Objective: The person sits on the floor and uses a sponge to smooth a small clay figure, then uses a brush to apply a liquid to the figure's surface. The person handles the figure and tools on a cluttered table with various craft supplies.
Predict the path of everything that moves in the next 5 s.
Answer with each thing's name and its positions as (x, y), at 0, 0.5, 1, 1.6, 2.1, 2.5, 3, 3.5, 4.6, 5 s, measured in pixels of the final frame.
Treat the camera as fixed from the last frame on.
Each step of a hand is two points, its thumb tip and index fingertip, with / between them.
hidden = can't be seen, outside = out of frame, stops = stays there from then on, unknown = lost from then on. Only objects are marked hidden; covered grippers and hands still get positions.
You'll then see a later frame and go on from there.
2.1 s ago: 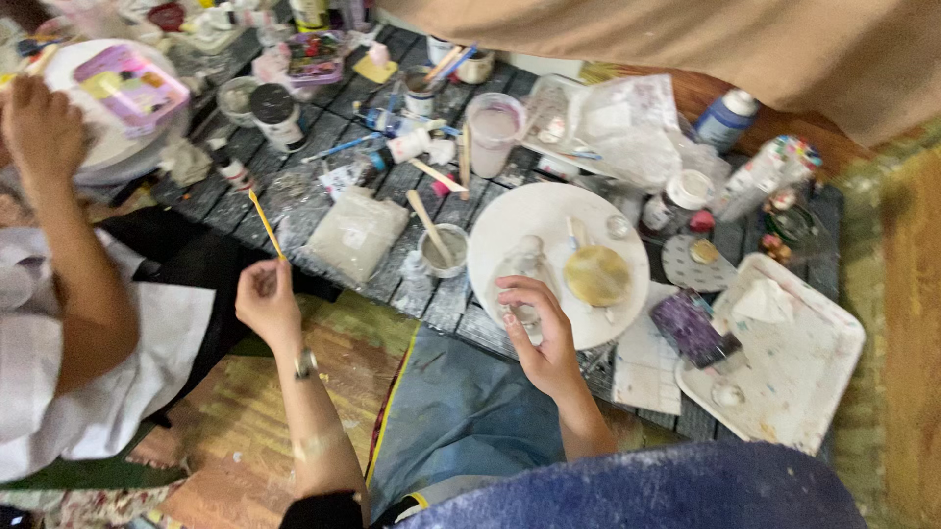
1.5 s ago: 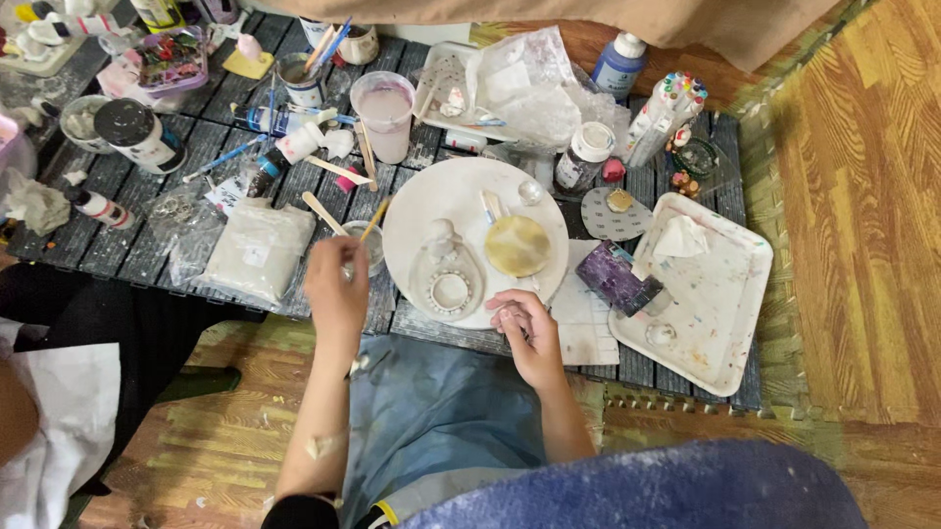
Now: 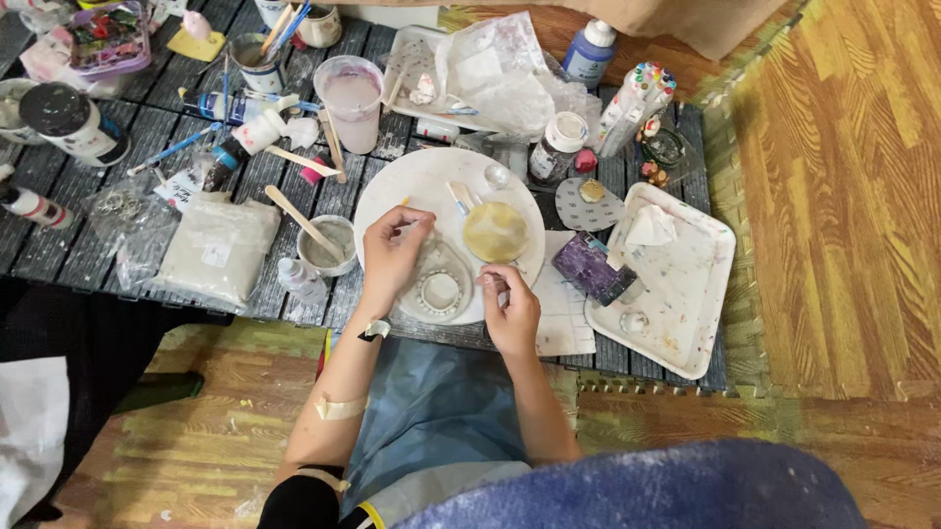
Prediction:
round yellow sponge: (496, 232) (496, 232) (488, 224) (488, 218) (432, 238) (420, 242) (432, 243) (456, 238) (449, 255) (450, 260)
left hand: (427, 222)/(429, 220) (402, 239)/(413, 216) (417, 246)/(421, 215) (428, 258)/(418, 212) stops
right hand: (486, 277)/(486, 269) (485, 282)/(486, 273) (480, 253)/(499, 229) (484, 226)/(494, 204) (447, 247)/(430, 236) (437, 249)/(418, 235) (448, 254)/(431, 234) (466, 246)/(452, 222) (449, 261)/(452, 227) (448, 260)/(451, 228)

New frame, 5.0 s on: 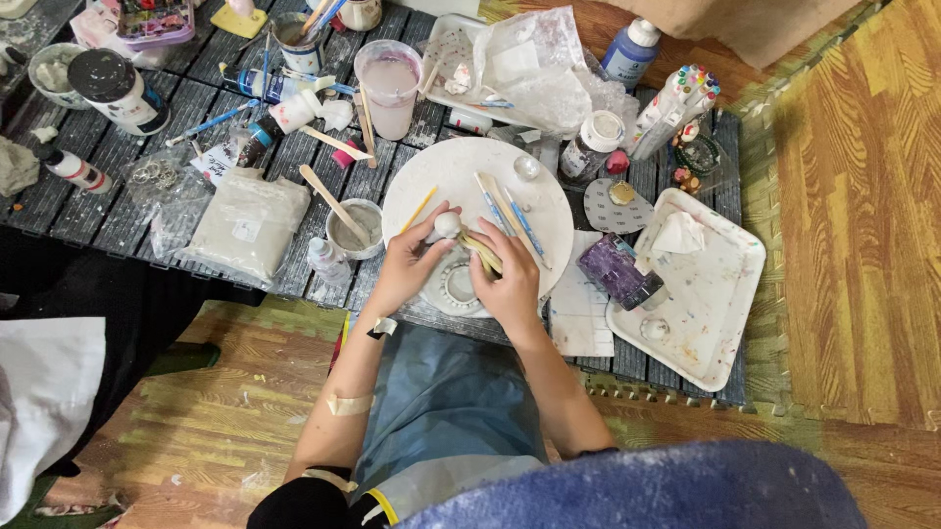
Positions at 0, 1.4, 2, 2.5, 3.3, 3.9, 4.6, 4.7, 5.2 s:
left hand: (453, 244)/(448, 202) (432, 241)/(449, 213) (444, 244)/(448, 212) (433, 234)/(446, 210) (436, 237)/(446, 212) (457, 232)/(448, 205) (451, 216)/(444, 205) (437, 215)/(438, 193) (433, 244)/(431, 217)
right hand: (475, 252)/(482, 220) (477, 259)/(486, 212) (467, 243)/(456, 210) (468, 232)/(455, 211) (480, 202)/(460, 210) (481, 200)/(460, 206) (479, 203)/(461, 205) (480, 202)/(460, 205) (467, 238)/(458, 211)

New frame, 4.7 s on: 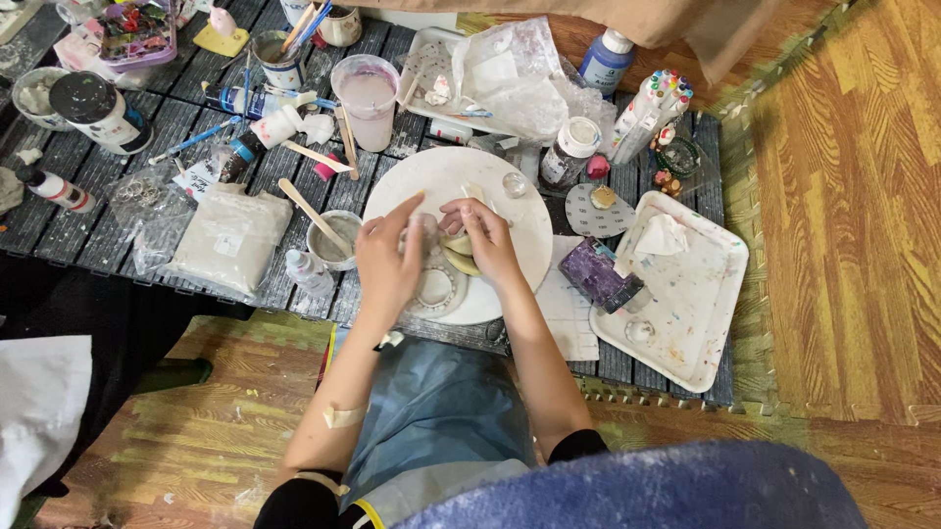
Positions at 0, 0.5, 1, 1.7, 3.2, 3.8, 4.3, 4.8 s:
round yellow sponge: (460, 254) (465, 258) (468, 254) (469, 246) (452, 252) (453, 251) (467, 237) (451, 237)
small gray clay figure: (434, 276) (439, 273) (450, 276) (417, 260) stops
left hand: (419, 221)/(420, 200) (418, 250)/(415, 224) (434, 257)/(422, 222) (421, 256)/(419, 230) (400, 248)/(394, 232) (387, 261)/(393, 241) (401, 265)/(394, 233) (407, 268)/(412, 236)
right hand: (462, 208)/(444, 211) (451, 243)/(440, 217) (458, 234)/(445, 221) (483, 248)/(471, 230) (465, 275)/(461, 242) (465, 275)/(466, 245) (471, 243)/(474, 220) (465, 248)/(452, 225)

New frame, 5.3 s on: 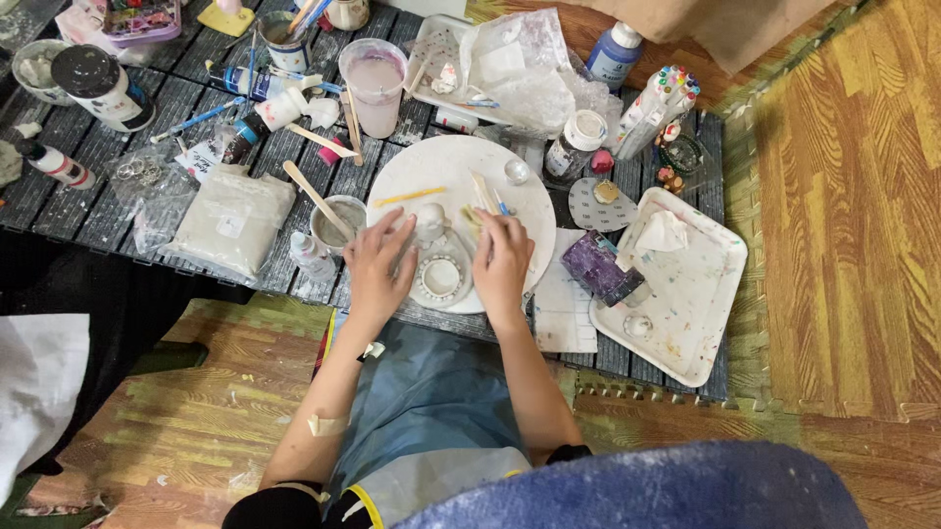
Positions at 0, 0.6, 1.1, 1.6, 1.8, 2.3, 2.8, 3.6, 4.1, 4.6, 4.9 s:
round yellow sponge: (472, 219) (515, 254) (495, 273) (490, 280) (497, 284) (513, 254) (510, 243) (511, 250) (515, 249) (520, 242) (507, 235)
left hand: (415, 255)/(412, 220) (434, 278)/(425, 246) (489, 292)/(473, 238) (488, 296)/(473, 241) (488, 296)/(472, 245) (481, 294)/(467, 249) (483, 299)/(473, 261) stops
right hand: (484, 232)/(476, 213) (503, 252)/(512, 237) (496, 276)/(489, 256) (496, 282)/(485, 261) (505, 287)/(493, 264) (519, 264)/(508, 241) (524, 250)/(507, 231) (508, 254)/(504, 236) (516, 251)/(512, 233) (520, 247)/(514, 229) (513, 244)/(503, 225)

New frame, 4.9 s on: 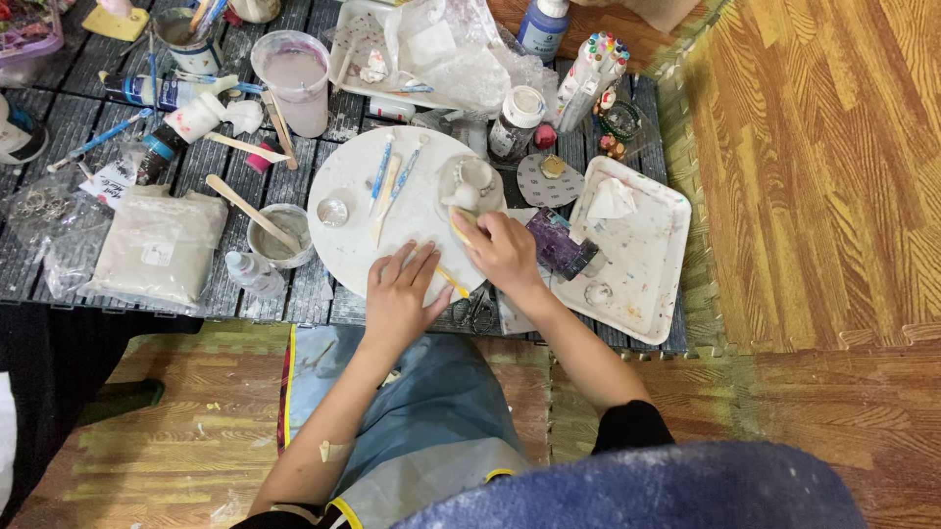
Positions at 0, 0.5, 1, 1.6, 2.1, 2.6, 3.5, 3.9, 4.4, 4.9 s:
round yellow sponge: (462, 225) (447, 235) (444, 248) (460, 254) (487, 257) (480, 249) (490, 244) (477, 253) (490, 225) (504, 239)
left hand: (447, 288)/(434, 253) (447, 290)/(432, 254) (441, 289)/(431, 255) (439, 291)/(431, 258) (411, 275)/(414, 257) (403, 253)/(405, 244) (392, 245)/(394, 239) (416, 269)/(412, 248) (430, 277)/(422, 249) (443, 278)/(434, 256)
right hand: (469, 234)/(455, 216) (454, 241)/(441, 221) (464, 246)/(447, 227) (475, 250)/(453, 236) (487, 258)/(472, 247) (471, 253)/(459, 242) (481, 249)/(475, 226) (471, 255)/(466, 232) (480, 223)/(482, 203) (493, 238)/(497, 216)

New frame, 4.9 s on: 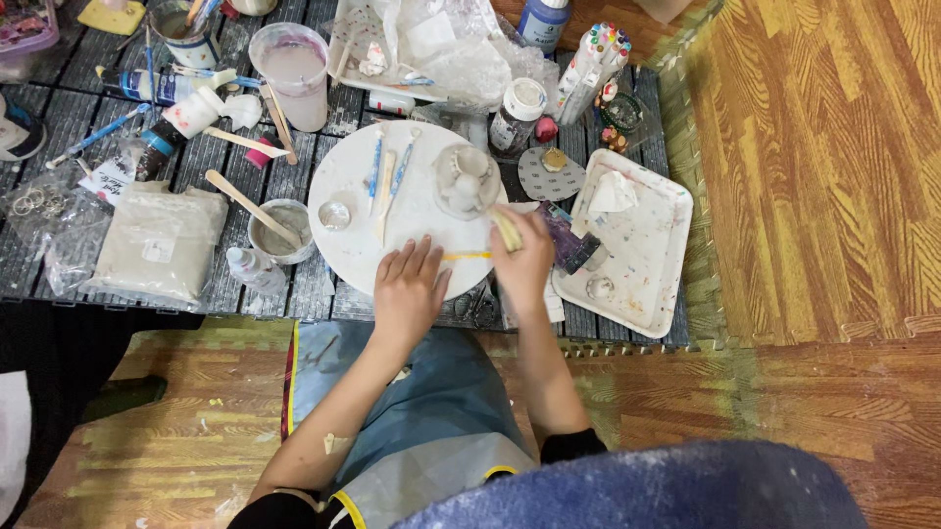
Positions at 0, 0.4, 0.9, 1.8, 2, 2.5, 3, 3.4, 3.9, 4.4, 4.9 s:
round yellow sponge: (507, 231) (503, 255) (445, 236) (427, 240) stops
small clear spray bottle: (256, 270) (256, 270) (256, 270) (249, 275) (346, 300) (441, 310) (490, 272) (497, 177) (477, 207) (470, 197) (497, 199)
left hand: (445, 271)/(436, 249) (390, 287)/(379, 292) (354, 283)/(339, 268) (279, 280)/(239, 256) (364, 315)/(336, 282) (451, 334)/(406, 275) (463, 341)/(440, 292) (391, 285)/(354, 243) (356, 273)/(323, 229) (362, 278)/(328, 238) (365, 281)/(331, 239)
right hand: (496, 231)/(499, 207) (493, 246)/(507, 242) (441, 237)/(471, 213) (459, 269)/(468, 253) (411, 308)/(421, 261) (456, 294)/(441, 277) (471, 263)/(531, 219) (490, 191)/(465, 155) (487, 208)/(444, 203) (487, 200)/(443, 196) (497, 206)/(472, 191)

